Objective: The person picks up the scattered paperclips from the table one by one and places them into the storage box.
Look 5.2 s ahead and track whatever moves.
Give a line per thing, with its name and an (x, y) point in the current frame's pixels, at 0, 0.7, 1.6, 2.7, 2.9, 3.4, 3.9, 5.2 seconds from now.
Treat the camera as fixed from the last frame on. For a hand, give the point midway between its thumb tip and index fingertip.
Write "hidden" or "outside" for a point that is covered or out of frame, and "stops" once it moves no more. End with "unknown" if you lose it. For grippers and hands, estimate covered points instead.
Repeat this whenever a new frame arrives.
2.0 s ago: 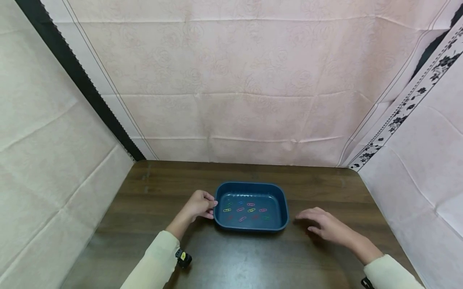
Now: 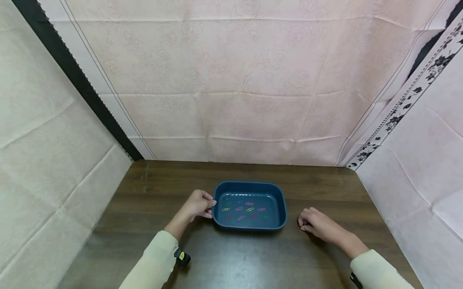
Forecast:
small colored paperclip: hidden hidden (302, 215) (284, 197) (280, 195) (270, 194) (263, 196) (257, 203)
right hand: (299, 227) (300, 228) (301, 213) (284, 196) (280, 195) (270, 193) (263, 196) (257, 204)

